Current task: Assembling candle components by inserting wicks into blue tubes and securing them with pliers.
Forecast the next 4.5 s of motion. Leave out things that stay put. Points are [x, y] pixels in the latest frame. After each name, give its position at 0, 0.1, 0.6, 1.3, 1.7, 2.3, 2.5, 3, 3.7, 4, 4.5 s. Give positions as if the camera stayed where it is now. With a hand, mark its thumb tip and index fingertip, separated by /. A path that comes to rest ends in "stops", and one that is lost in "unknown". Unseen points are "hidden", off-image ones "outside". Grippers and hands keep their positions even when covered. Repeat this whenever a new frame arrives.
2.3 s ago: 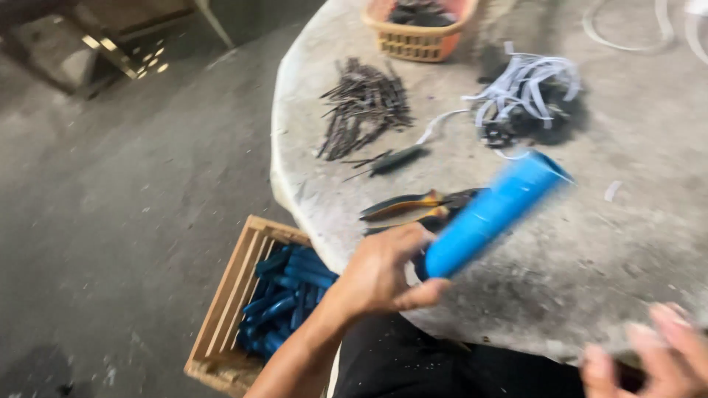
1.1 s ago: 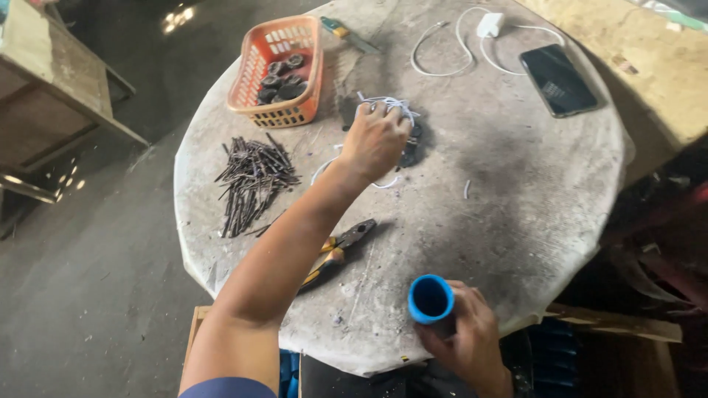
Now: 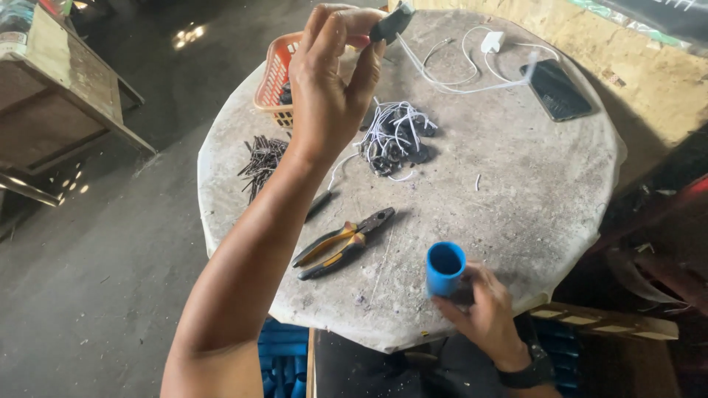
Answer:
blue plastic tube: [445, 271] [448, 265] [429, 277] stops
black disc with white cord: [392, 24] [381, 38] [343, 160] [448, 229] [447, 229] [367, 154] [363, 158] [373, 194] [382, 223] [362, 248] [381, 253]
left hand: [373, 41]/[378, 24] [360, 54]/[365, 42] [320, 164]/[326, 145] [414, 235]/[419, 223] [445, 290]/[431, 184] [358, 210]/[329, 127] [351, 209]/[329, 130] [359, 237]/[350, 165] [379, 259]/[382, 199] [370, 278]/[375, 213] [374, 285]/[380, 227]
right hand: [436, 300]/[456, 273] [439, 295]/[461, 273] [508, 266]/[495, 252] [449, 257]/[449, 226] [441, 246]/[480, 229] [483, 224]/[480, 220] [469, 236]/[462, 225] [427, 271]/[425, 260] [444, 275]/[433, 251] [435, 273]/[449, 258] [429, 264]/[436, 264]

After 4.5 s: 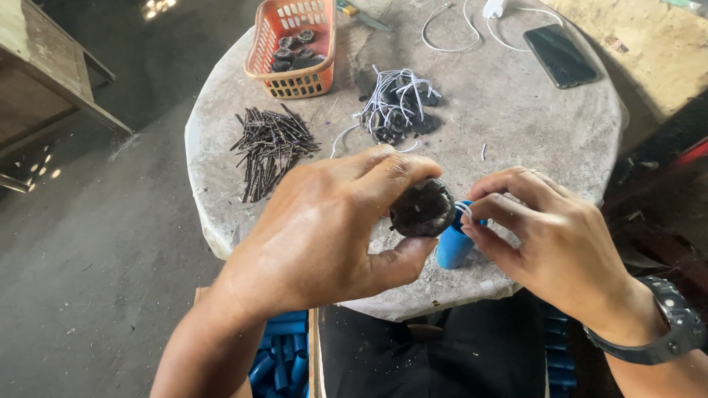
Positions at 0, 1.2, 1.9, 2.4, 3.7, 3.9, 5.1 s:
blue plastic tube: [457, 239] [464, 239] [463, 244] [459, 240] [593, 198] [590, 197] [473, 216]
black disc with white cord: [423, 208] [456, 203] [470, 214] [470, 209] [636, 146] [631, 147] hidden
left hand: [428, 237]/[436, 172] [455, 231]/[459, 179] [476, 237]/[476, 187] [475, 230]/[477, 183] [552, 261]/[548, 213] [537, 239]/[539, 223] [474, 199]/[460, 189]
right hand: [467, 221]/[474, 221] [465, 255]/[491, 184] [461, 249]/[485, 202] [457, 244]/[486, 201] [651, 170]/[612, 159] [645, 167]/[608, 159] [470, 231]/[486, 191]

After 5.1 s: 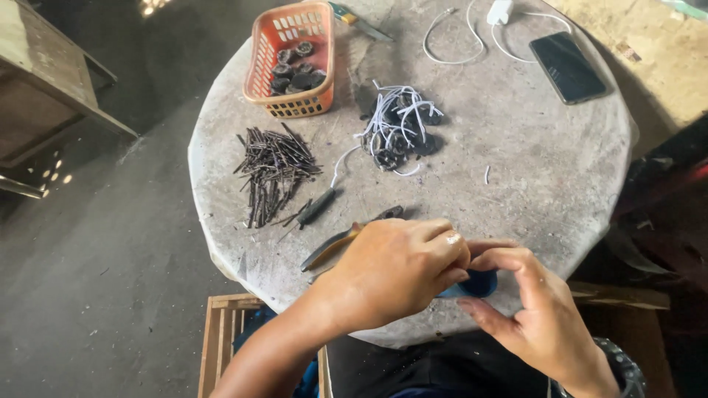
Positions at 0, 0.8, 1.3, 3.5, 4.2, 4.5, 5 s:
blue plastic tube: [467, 285] [462, 247] [467, 272] [477, 280] [463, 268] [478, 261] [483, 259]
black disc with white cord: hidden hidden [421, 272] [428, 284] hidden hidden hidden
left hand: [467, 275]/[453, 265] [453, 271]/[452, 261] [227, 207]/[226, 206] [267, 224]/[266, 229] [420, 269]/[415, 266] [454, 263]/[445, 270] [465, 263]/[454, 282]
right hand: [463, 304]/[478, 266] [463, 271]/[463, 270] [493, 295]/[491, 291] [511, 294]/[506, 289] [493, 259]/[490, 265] [497, 260]/[495, 269] [497, 258]/[500, 265]

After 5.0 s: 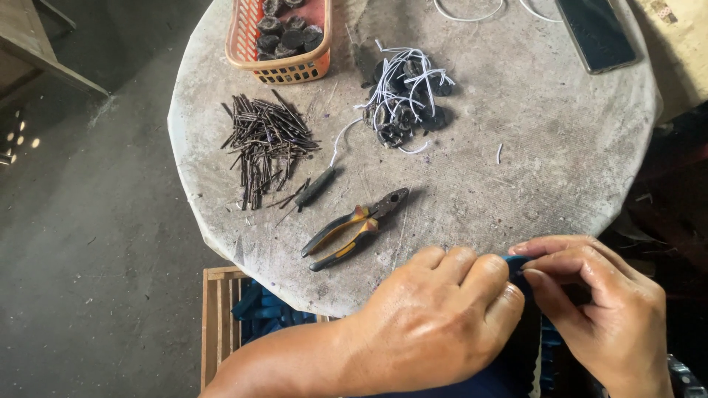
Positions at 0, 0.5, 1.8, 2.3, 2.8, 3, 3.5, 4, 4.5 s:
blue plastic tube: [513, 266] [515, 262] [511, 261] [504, 270] [504, 271] [493, 268] [510, 273] [507, 271] [507, 267]
left hand: [505, 286]/[490, 304] [510, 289]/[496, 300] [494, 272]/[481, 280] [493, 278]/[466, 289] [506, 299]/[516, 321] [552, 308]/[540, 345] [499, 289]/[472, 295] [491, 306]/[482, 305] [492, 295]/[482, 292]
right hand: [531, 268]/[532, 275] [530, 263]/[531, 273] [512, 272]/[514, 281] [517, 268]/[512, 282] [526, 267]/[521, 289] [546, 255]/[539, 278] [547, 268]/[533, 279] [530, 270]/[522, 280] [528, 267]/[521, 279]

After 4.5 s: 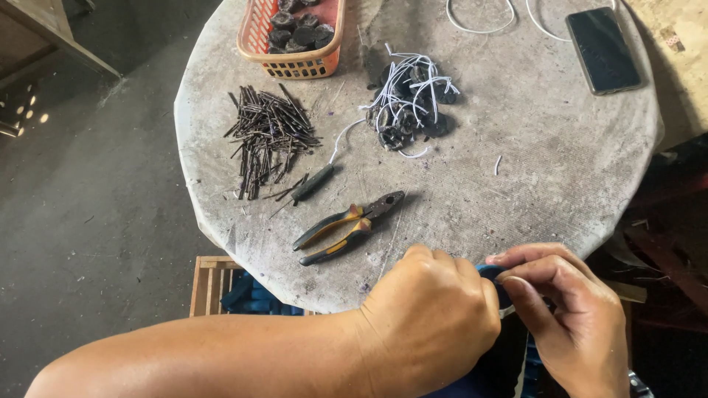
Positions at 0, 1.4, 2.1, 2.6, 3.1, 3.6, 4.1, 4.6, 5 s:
blue plastic tube: [490, 276] [469, 285] [458, 277] [462, 280] [442, 281] [430, 284] [448, 279] [460, 269] [463, 272]
black disc with white cord: hidden hidden [417, 281] [423, 269] [411, 269] hidden hidden hidden hidden
left hand: [473, 303]/[464, 300] [461, 309]/[479, 336] [473, 323]/[474, 354] [428, 308]/[401, 325] [385, 316]/[365, 323] [427, 344]/[413, 342] [448, 344]/[438, 350] [461, 329]/[451, 342] [456, 322]/[447, 335]
right hand: [510, 278]/[503, 290] [478, 323]/[504, 292] [474, 296]/[491, 278] [475, 311]/[500, 284] [462, 310]/[458, 281] [464, 291]/[477, 269] [467, 286]/[478, 264] [473, 280]/[481, 258] [473, 282]/[481, 262]

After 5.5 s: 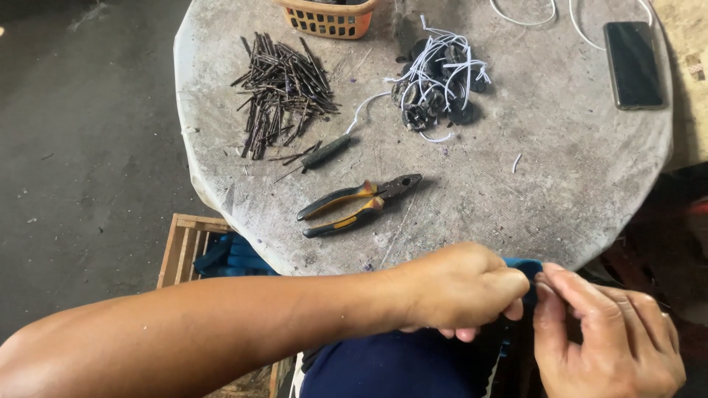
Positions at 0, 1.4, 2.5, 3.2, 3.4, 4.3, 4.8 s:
blue plastic tube: [520, 271] [528, 265] [541, 258] [539, 248] [532, 246] [530, 255] [517, 256]
left hand: [517, 286]/[516, 323] [524, 292]/[508, 307] [539, 283]/[522, 308] [539, 277]/[528, 302] [542, 276]/[526, 299] [534, 289]/[527, 312] [543, 292]/[518, 307]
right hand: [553, 265]/[551, 268] [535, 296]/[563, 278] [550, 259]/[566, 247] [561, 257]/[561, 259] [555, 258]/[564, 260] [564, 268]/[566, 268] [582, 272]/[586, 271]

